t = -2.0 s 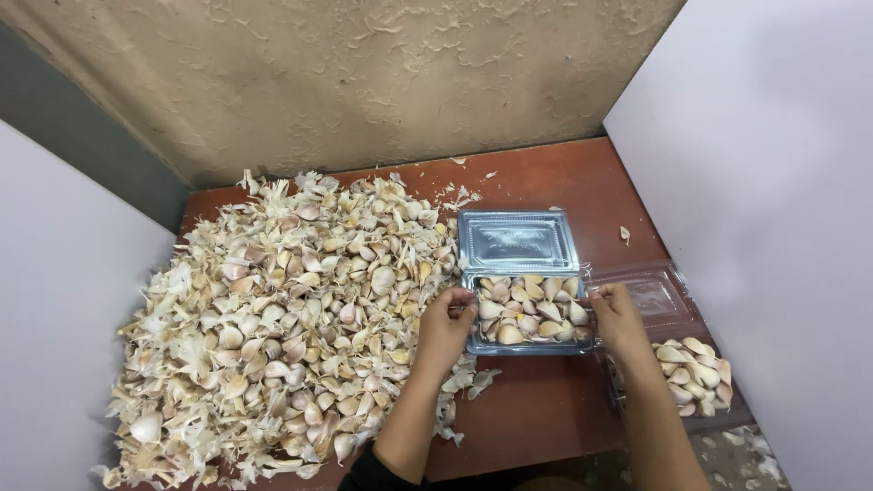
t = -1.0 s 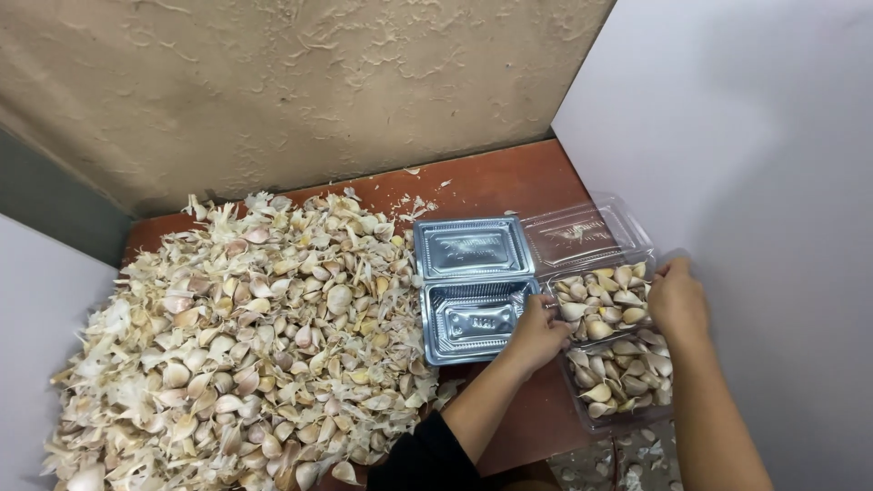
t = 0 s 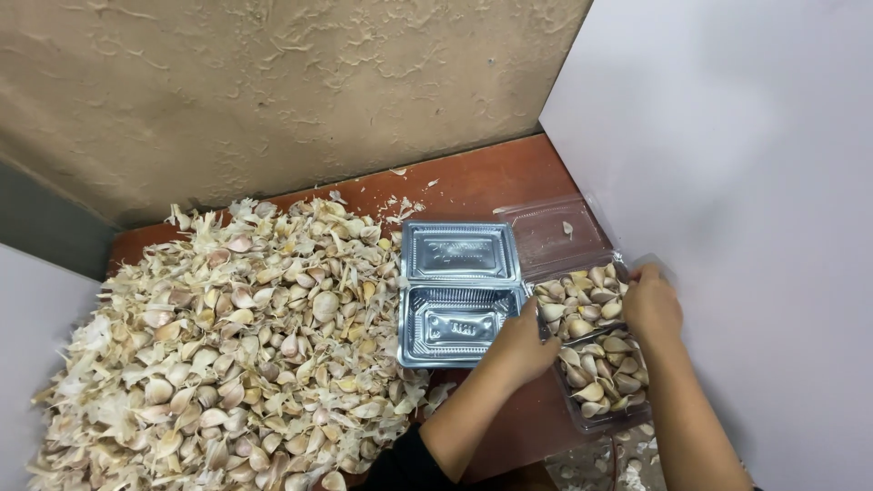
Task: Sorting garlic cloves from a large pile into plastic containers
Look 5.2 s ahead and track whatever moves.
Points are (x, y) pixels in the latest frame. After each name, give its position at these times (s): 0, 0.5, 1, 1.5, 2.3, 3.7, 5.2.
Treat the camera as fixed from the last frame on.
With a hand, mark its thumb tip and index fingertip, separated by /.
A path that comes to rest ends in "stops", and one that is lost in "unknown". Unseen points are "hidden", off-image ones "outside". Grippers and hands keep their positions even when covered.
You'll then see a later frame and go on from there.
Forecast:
left hand: (564, 348)/(537, 305) (423, 315)/(426, 279) (408, 320)/(404, 282) (502, 327)/(502, 292) (542, 336)/(553, 325) (548, 349)/(557, 352) (414, 347)/(397, 321)
right hand: (635, 283)/(635, 281) (576, 289)/(587, 279) (534, 317)/(544, 291) (624, 298)/(638, 277) (622, 306)/(632, 287) (673, 387)/(685, 371) (512, 322)/(517, 289)

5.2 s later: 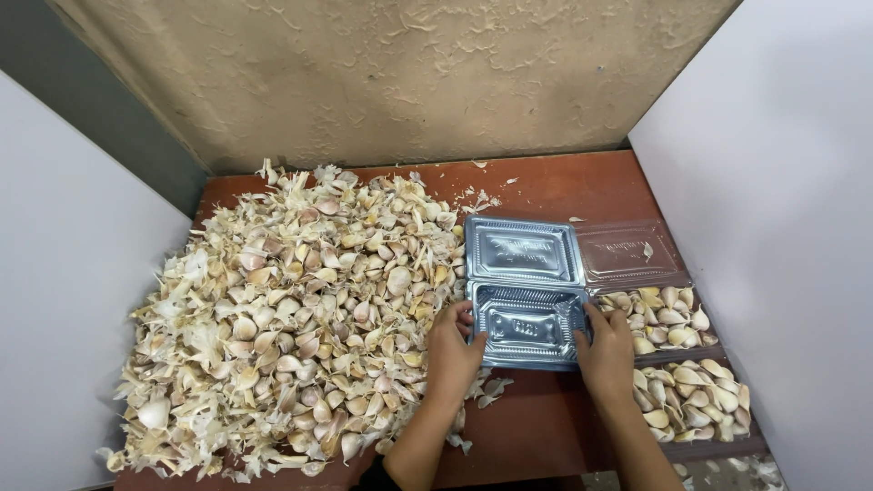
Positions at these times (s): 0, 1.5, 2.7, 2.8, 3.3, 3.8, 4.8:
nearly empty clear clamshell container: (527, 291) (520, 300) (327, 286) (320, 292) (305, 295) (299, 301) (298, 297)
left hand: (486, 337)/(473, 308) (454, 317)/(457, 296) (284, 339)/(255, 305) (281, 330)/(247, 302) (259, 344)/(225, 321) (256, 344)/(221, 320) (258, 347)/(227, 324)
right hand: (578, 332)/(589, 300) (549, 366)/(557, 335) (462, 322)/(442, 301) (445, 323)/(428, 307) (399, 298)/(393, 280) (387, 294)/(366, 253) (396, 279)/(381, 266)

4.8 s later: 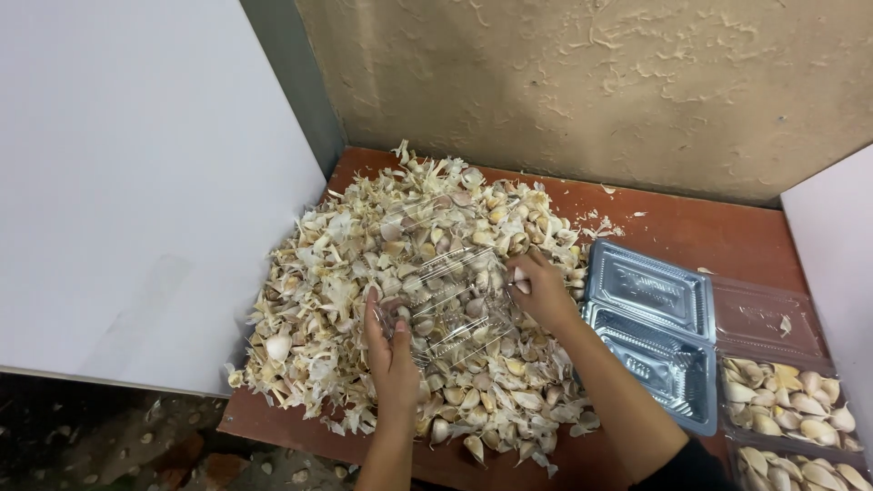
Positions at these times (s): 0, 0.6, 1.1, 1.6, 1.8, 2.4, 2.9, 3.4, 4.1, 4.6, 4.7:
nearly empty clear clamshell container: (441, 282) (468, 287) (496, 286) stops
pale garlic clove: (521, 282) (560, 284) (571, 288) (581, 302) (566, 305) (560, 342) (576, 355) (568, 358) (567, 360) (566, 357) (550, 355)
pinkish garlic clove: hidden hidden (594, 312) hidden hidden hidden (613, 361) (616, 363) (614, 366) (617, 359) (595, 355)
left hand: (400, 320)/(371, 290) (423, 323)/(391, 291) (465, 321)/(432, 283) (475, 332)/(430, 286) (480, 340)/(447, 289) (563, 358)/(560, 338) (568, 367)/(572, 363) (551, 361)/(555, 358) (558, 364)/(558, 369) (547, 373)/(551, 358) (557, 368)/(547, 348)
right hand: (515, 287)/(504, 270) (561, 280)/(556, 270) (580, 284)/(565, 269) (590, 285)/(581, 297) (575, 302)/(555, 290) (559, 326)/(554, 339) (573, 355)/(561, 340) (575, 354)/(585, 388) (575, 361)/(557, 347) (575, 352)/(552, 343) (556, 354)/(537, 344)

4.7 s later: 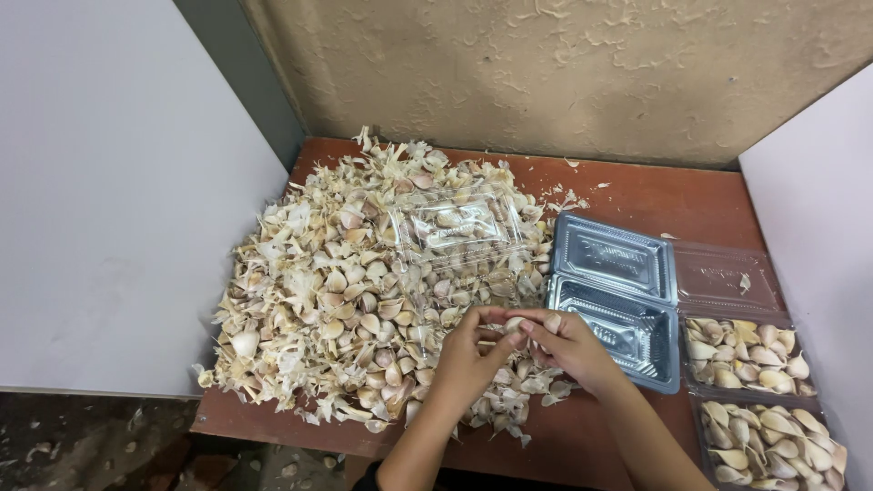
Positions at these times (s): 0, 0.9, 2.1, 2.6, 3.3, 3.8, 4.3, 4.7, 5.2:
nearly empty clear clamshell container: (464, 266) (472, 275) (473, 276) (482, 279) (485, 279) (485, 278) (484, 278) (486, 281) (478, 275)
pale garlic clove: (516, 327) (471, 318) hidden hidden hidden hidden hidden hidden hidden
pinkish garlic clove: (551, 322) hidden (526, 298) (523, 300) (515, 333) stops
left hand: (519, 339)/(511, 320) (447, 312)/(442, 297) (505, 330)/(507, 315) (438, 319)/(427, 280) (439, 321)/(438, 283) (440, 322)/(440, 286) (437, 322)/(434, 286) (437, 311)/(422, 287) (422, 308)/(415, 298)
right hand: (521, 326)/(503, 318) (502, 297)/(493, 288) (537, 286)/(521, 278) (531, 295)/(522, 280) (533, 293)/(518, 259) (526, 319)/(527, 285) (550, 296)/(544, 275) (567, 257)/(568, 254) (554, 269)/(554, 260)

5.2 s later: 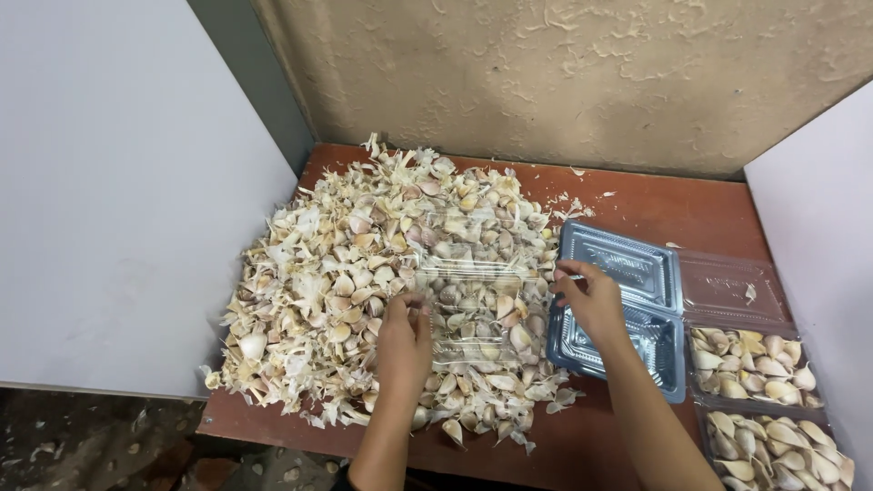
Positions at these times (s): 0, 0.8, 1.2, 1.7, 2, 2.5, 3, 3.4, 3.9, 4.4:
nearly empty clear clamshell container: (484, 282) (607, 304) (618, 308) stops
pale garlic clove: hidden (593, 346) (619, 355) stops
pinkish garlic clove: (520, 338) (648, 352) (673, 363) (658, 365) stops
left hand: (428, 314)/(422, 304) (540, 332)/(532, 299) (572, 346)/(565, 310) (562, 354)/(556, 318) (500, 344)/(500, 314) (481, 345)/(480, 324) (482, 347)/(481, 325) (494, 339)/(491, 305) (494, 331)/(495, 306) (502, 323)/(492, 315)
right hand: (560, 277)/(560, 268) (654, 317)/(658, 297) (672, 343)/(695, 312) (661, 342)/(686, 310) (543, 339)/(530, 313) (507, 322)/(491, 296) (506, 323)/(491, 287) (508, 320)/(497, 306) (495, 319)/(495, 297) (516, 311)/(512, 299)

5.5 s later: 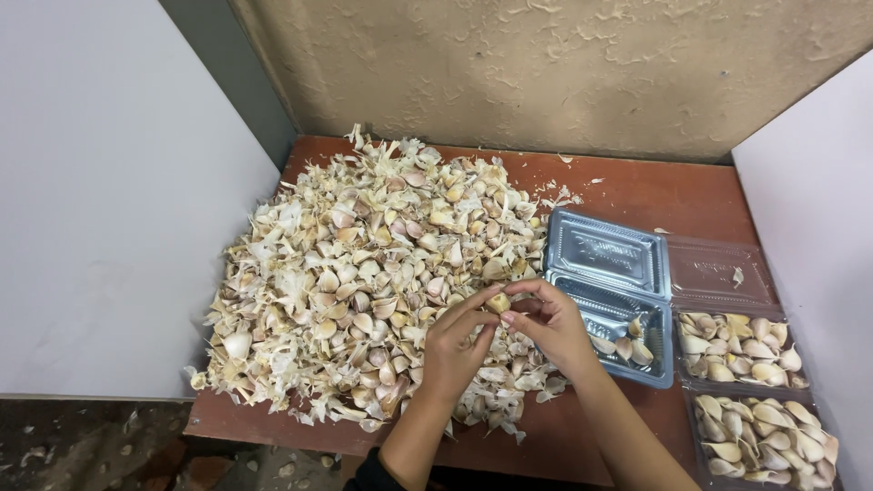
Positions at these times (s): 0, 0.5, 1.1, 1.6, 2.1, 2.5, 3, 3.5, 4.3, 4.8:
cream-yellow garlic clove: (498, 303) (507, 315) (521, 330) (526, 333) (529, 329) (531, 324) (530, 319) (533, 319) (531, 323) (532, 316)
left hand: (496, 320)/(499, 324) (502, 328)/(504, 328) (526, 342)/(517, 322) (529, 348)/(520, 327) (530, 344)/(529, 313) (537, 343)/(531, 314) (526, 336)/(528, 309) (527, 332)/(527, 314) (531, 337)/(530, 325) (531, 327)/(531, 306)
right hand: (504, 317)/(507, 290) (509, 326)/(508, 307) (526, 345)/(522, 323) (529, 347)/(526, 324) (533, 342)/(529, 318) (541, 331)/(536, 324) (536, 332)/(534, 306) (534, 335)/(537, 313) (530, 338)/(535, 317) (540, 325)/(536, 310)

